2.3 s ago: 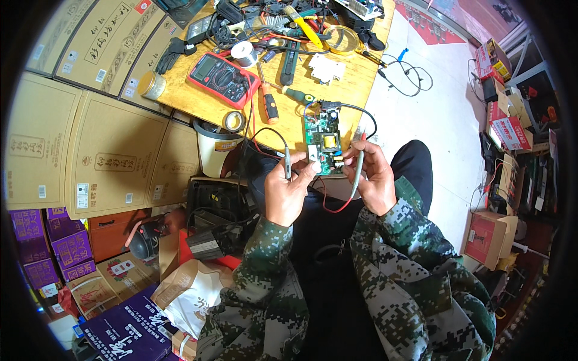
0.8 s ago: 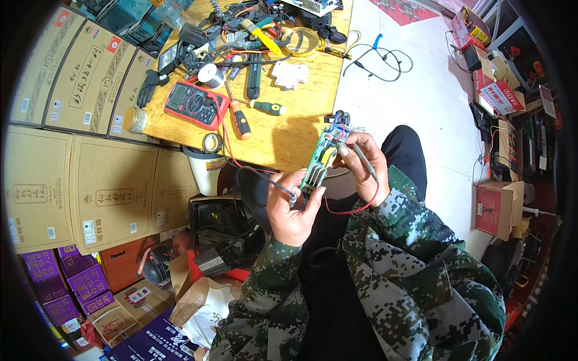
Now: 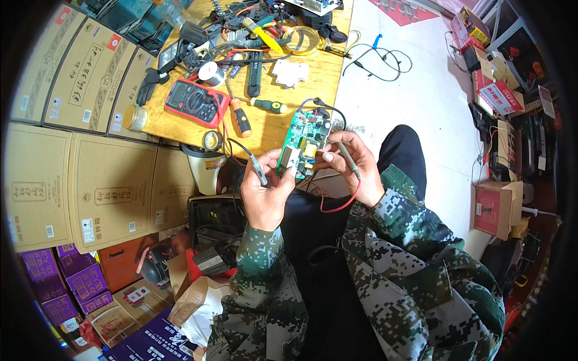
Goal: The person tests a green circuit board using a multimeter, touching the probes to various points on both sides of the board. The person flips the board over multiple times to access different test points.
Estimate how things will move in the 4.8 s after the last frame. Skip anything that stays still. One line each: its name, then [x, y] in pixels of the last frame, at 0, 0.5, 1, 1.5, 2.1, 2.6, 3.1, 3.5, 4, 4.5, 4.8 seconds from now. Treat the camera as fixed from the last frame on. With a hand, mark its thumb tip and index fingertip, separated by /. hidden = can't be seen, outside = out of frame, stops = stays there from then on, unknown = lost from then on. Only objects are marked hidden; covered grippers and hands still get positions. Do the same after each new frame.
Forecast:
grey test probe with black lead: [258, 170] [275, 175] [289, 197] [240, 193] [270, 166] stops
grey test probe with red lead: [348, 158] [370, 160] [372, 151] [380, 158] [363, 145] [354, 144] [353, 144] [353, 144] [353, 145] [364, 141] [370, 139]
left hand: [293, 171]/[280, 153] [283, 170]/[281, 153] [291, 183]/[294, 172] [231, 181]/[258, 168] [287, 152]/[285, 145] [288, 153]/[287, 147] [287, 155]/[286, 149] [288, 155]/[287, 149] [292, 156]/[288, 149] [291, 156]/[288, 149] [281, 156]/[281, 149]
right hand: [327, 155]/[328, 140] [346, 151]/[345, 152] [342, 152]/[348, 150] [354, 152]/[356, 158] [342, 139]/[339, 131] [331, 143]/[331, 139] stops

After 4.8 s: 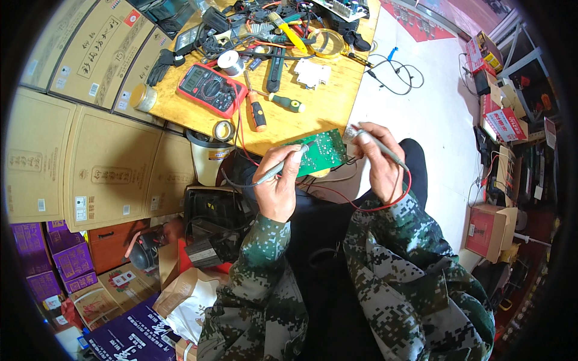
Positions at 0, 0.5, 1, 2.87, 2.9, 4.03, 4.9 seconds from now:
grey test probe with black lead: [282, 165] [261, 166] [260, 180] [262, 180] [263, 179] [262, 180] [264, 175]
grey test probe with red lead: [383, 148] [375, 160] [387, 163] [373, 158] [373, 158] [375, 162] [378, 164]
left hand: [295, 155]/[295, 147] [260, 160]/[267, 150] [261, 174]/[267, 164] [283, 178]/[283, 172] [286, 178]/[284, 171] [293, 183]/[280, 162] [290, 186]/[280, 157]
right hand: [363, 137]/[358, 127] [348, 168]/[353, 142] [365, 164]/[361, 146] [350, 172]/[355, 137] [349, 171]/[354, 137] [352, 168]/[354, 146] [352, 169]/[357, 146]

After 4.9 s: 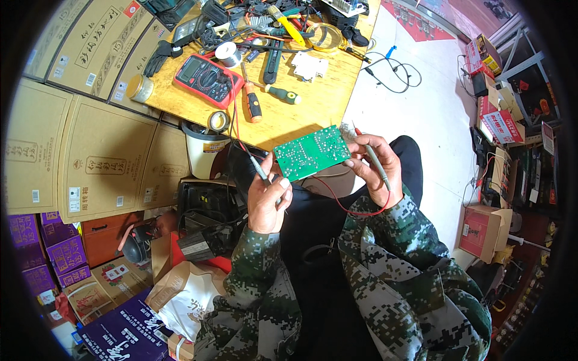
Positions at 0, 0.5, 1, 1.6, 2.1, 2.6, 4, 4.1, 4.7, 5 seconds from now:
green circuit board: [312, 153] [315, 153] [315, 150] [304, 137] [304, 140] [312, 141] [349, 136] [350, 137] [337, 130] [337, 125]
grey test probe with black lead: [258, 168] [260, 168] [259, 163] [256, 161] [260, 165] [267, 172] [342, 190] [343, 191] [300, 159] [316, 181]
grey test probe with red lead: [375, 160] [377, 155] [380, 147] [347, 107] [370, 140] [366, 152] hidden hidden [396, 152] [385, 148]
left hand: [285, 180]/[275, 150] [294, 180]/[282, 152] [289, 166]/[280, 149] [274, 152]/[280, 161] [283, 160]/[286, 163] [293, 166]/[295, 169] [354, 175]/[350, 165] [357, 175]/[353, 166] [331, 152]/[325, 146] [332, 162]/[334, 154]
right hand: [348, 163]/[353, 140] [353, 157]/[357, 135] [350, 148]/[359, 122] [329, 108]/[327, 90] [346, 140]/[349, 116] [344, 153]/[348, 127] [379, 142]/[369, 132] [382, 142]/[371, 132] [370, 126]/[357, 127] [374, 134]/[365, 126]

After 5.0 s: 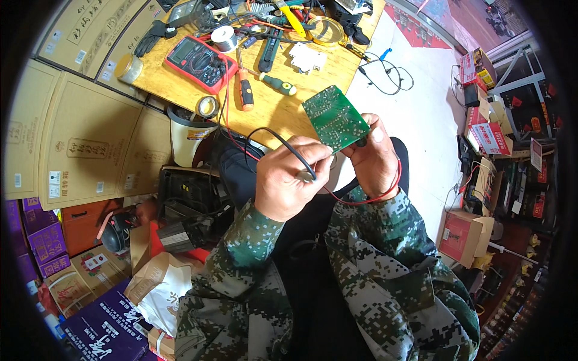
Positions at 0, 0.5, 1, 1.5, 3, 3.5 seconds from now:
green circuit board: [335, 119] [316, 115] [306, 115] stops
grey test probe with black lead: [307, 174] [290, 170] [261, 157] [246, 151] [258, 157] [258, 158]
grey test probe with red lead: [377, 147] [362, 141] [352, 150] [351, 149] [341, 190] [338, 182]
left hand: [324, 156]/[328, 148] [303, 157]/[303, 150] [282, 153]/[281, 145] [234, 141]/[263, 130] [266, 144]/[277, 141] [267, 145]/[278, 142]
right hand: [369, 131]/[360, 123] [342, 141]/[335, 125] [320, 148]/[329, 130] [320, 150]/[330, 130] [318, 176]/[311, 163] [317, 167]/[310, 155]

